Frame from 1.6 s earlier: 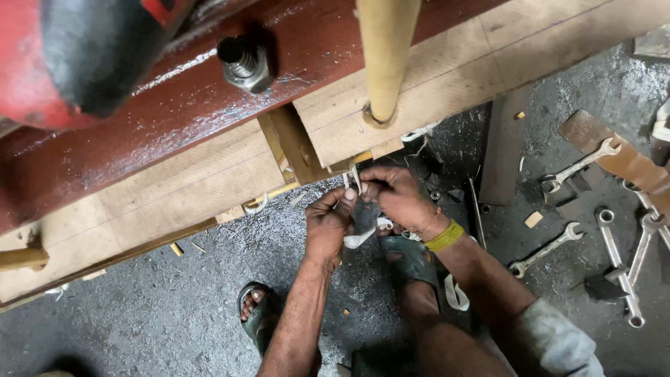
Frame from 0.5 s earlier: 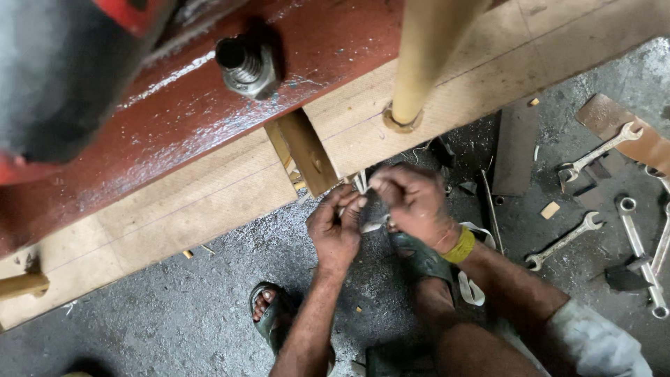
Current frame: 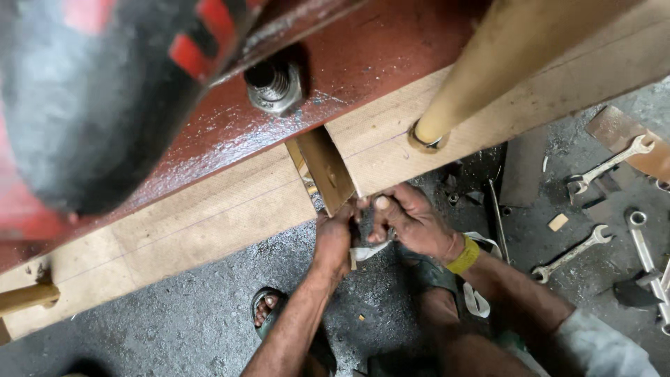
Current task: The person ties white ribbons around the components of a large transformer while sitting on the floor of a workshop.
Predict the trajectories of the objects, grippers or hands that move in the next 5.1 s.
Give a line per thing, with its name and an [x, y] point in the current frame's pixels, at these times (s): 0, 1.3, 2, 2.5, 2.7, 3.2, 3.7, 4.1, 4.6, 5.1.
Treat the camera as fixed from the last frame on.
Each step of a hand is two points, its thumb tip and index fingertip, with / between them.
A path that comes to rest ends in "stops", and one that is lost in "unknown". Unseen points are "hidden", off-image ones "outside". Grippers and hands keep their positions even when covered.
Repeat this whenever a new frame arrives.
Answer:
white cloth ribbon: [371, 249] [468, 223] [497, 226] [465, 220] [478, 218] [440, 229] [436, 198] [451, 244] [428, 200] [420, 183]
left hand: [353, 202]/[360, 213] [361, 188]/[361, 182] [359, 189]/[366, 185] [361, 191]/[367, 188] [363, 193]/[366, 188] [346, 194]/[347, 190] [362, 207]/[360, 203] [349, 214]/[362, 203] [339, 157]/[335, 161] [356, 158]/[360, 169]
right hand: [382, 205]/[370, 196] [382, 198]/[374, 185] [384, 201]/[384, 186] [380, 191]/[379, 176] [390, 202]/[377, 175] [405, 173]/[392, 160] [399, 219]/[378, 209] [406, 197]/[397, 199] [455, 249]/[457, 229] [440, 234]/[443, 224]

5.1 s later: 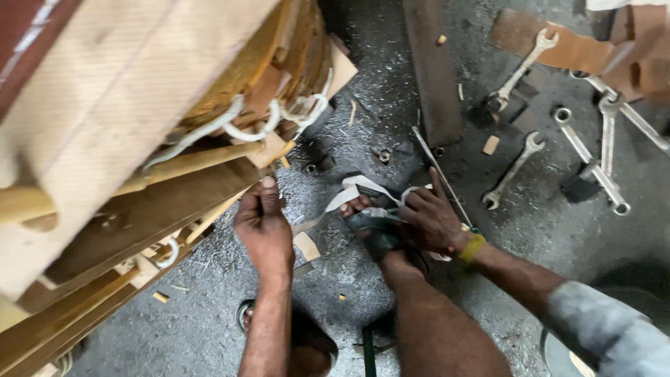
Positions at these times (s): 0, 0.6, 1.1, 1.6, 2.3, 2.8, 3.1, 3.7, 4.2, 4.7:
white cloth ribbon: [351, 188] [353, 204] [389, 212] [394, 213] [381, 211] [352, 244] [449, 224] [461, 225] [308, 218] [301, 192]
dark metal scissors: [389, 217] [359, 192] [336, 183] [334, 180] [351, 226] [366, 270] [366, 270] [366, 270] hidden hidden
left hand: [268, 181]/[279, 189] [291, 192]/[299, 187] [292, 196]/[300, 198] [295, 199]/[307, 202] [308, 254]/[307, 237] [332, 257]/[332, 241] [318, 256]/[296, 231] [283, 180]/[295, 183] [312, 272]/[316, 266] [293, 242]/[239, 213]
right hand: [405, 225]/[405, 215] [368, 215]/[369, 198] [343, 203]/[352, 188] [344, 206]/[342, 158] [387, 278]/[377, 242] [364, 249]/[352, 231] [326, 171]/[321, 160] [319, 186]/[304, 169] [322, 260]/[302, 237] [309, 186]/[311, 181]

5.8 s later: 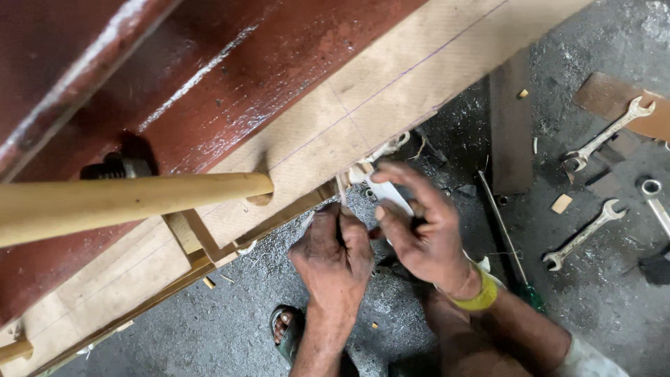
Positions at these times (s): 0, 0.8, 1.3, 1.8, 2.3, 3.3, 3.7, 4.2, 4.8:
white cloth ribbon: [387, 195] [378, 250] [391, 233] [409, 255] [404, 244] [373, 243] [385, 225] [358, 193] [381, 252]
left hand: [343, 215]/[345, 203] [360, 238]/[370, 239] [375, 238]/[376, 242] [388, 243]/[383, 234] [384, 236]/[379, 225] [359, 199]/[364, 197] [361, 199]/[361, 186] [355, 207]/[338, 190] [340, 205]/[359, 212]
right hand: [378, 208]/[379, 174] [387, 273]/[381, 284] [352, 179]/[347, 171] [346, 180]/[340, 166] [390, 178]/[375, 187] [379, 207]/[375, 199] [367, 182]/[366, 159] [367, 199]/[360, 184] [369, 193]/[382, 195]

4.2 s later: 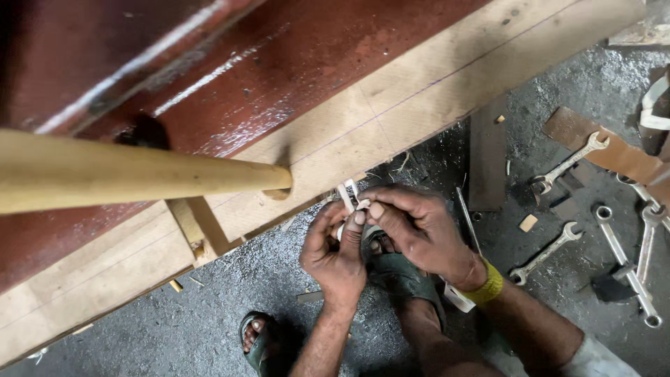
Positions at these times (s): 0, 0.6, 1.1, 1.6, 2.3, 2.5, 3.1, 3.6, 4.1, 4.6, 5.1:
white cloth ribbon: [361, 205] [382, 263] [425, 245] [396, 238] [367, 228] [362, 205] [365, 205] [369, 205] [447, 254] [383, 213] [434, 245]
left hand: [358, 219]/[341, 202] [342, 217]/[360, 224] [322, 233]/[332, 246] [357, 209]/[370, 203] [353, 213]/[354, 206] [351, 212]/[356, 203] [365, 219]/[367, 206] [345, 242]/[343, 239] [357, 234]/[359, 229] [344, 201]/[339, 189] [354, 194]/[360, 193]
right hand: [370, 211]/[365, 197] [373, 206]/[385, 208] [374, 213]/[359, 201] [369, 238]/[389, 219] [388, 225]/[367, 208] [375, 224]/[374, 203] [387, 223]/[368, 197] [400, 220]/[377, 191] [401, 225]/[393, 229] [398, 239]/[394, 213] [391, 293]/[390, 287]

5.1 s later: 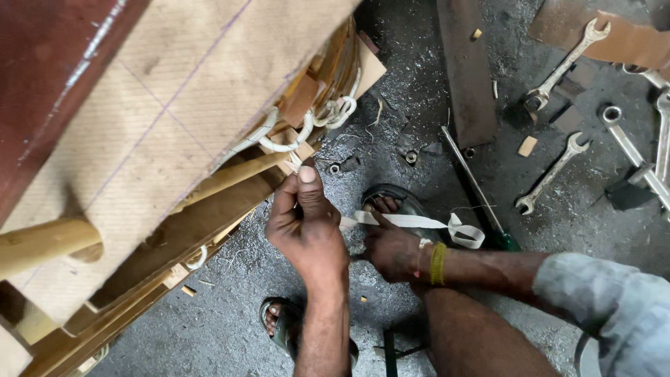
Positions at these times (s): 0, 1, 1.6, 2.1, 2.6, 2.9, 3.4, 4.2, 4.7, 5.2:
white cloth ribbon: [408, 221] [388, 234] [382, 247] [393, 247] [387, 245] [362, 305] [359, 267] [373, 296] [410, 291] hidden
dark metal scissors: hidden [364, 172] [371, 161] [353, 168] [358, 253] [361, 303] outside stops
left hand: [307, 175]/[317, 171] [303, 186]/[326, 189] [305, 196]/[323, 197] [310, 193]/[321, 209] [295, 249]/[291, 228] [333, 315]/[327, 288] [247, 356]/[244, 331] [115, 117]/[150, 159] [38, 277]/[84, 322] unknown
right hand: [380, 266]/[379, 260] [395, 203]/[400, 171] [379, 186]/[375, 168] [365, 191]/[346, 139] [401, 255]/[396, 236] [378, 292]/[388, 269] [316, 302]/[292, 273] [179, 109]/[151, 99] [269, 93]/[261, 139] unknown

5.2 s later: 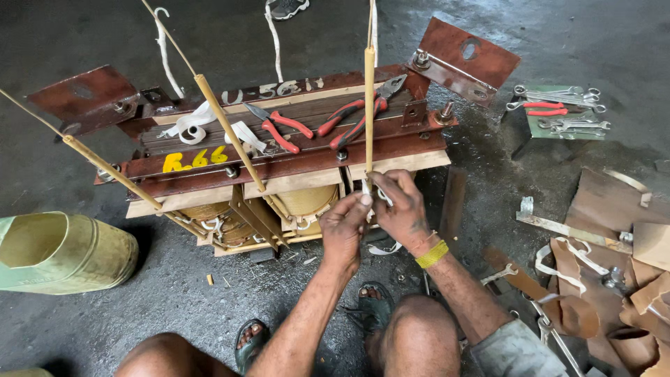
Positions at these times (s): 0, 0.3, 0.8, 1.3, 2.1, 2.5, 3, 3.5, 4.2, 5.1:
white cloth ribbon: [381, 201] [391, 211] [386, 209] [396, 223] [386, 195] [387, 200] [386, 240] [366, 236] [365, 237] [384, 172]
left hand: [366, 202]/[367, 194] [357, 175]/[352, 154] [365, 168]/[351, 142] [347, 186]/[351, 164] [353, 189]/[359, 172] [367, 194]/[364, 185] [364, 189]/[367, 192] [360, 190]/[361, 198] [369, 194]/[363, 204] [380, 187]/[374, 178]
right hand: [371, 194]/[373, 175] [382, 161]/[384, 149] [375, 174]/[367, 146] [377, 182]/[370, 185] [387, 200]/[377, 188] [388, 207]/[380, 195] [382, 211]/[381, 197] [360, 135]/[370, 132] [354, 140]/[362, 136] [392, 185]/[389, 180]

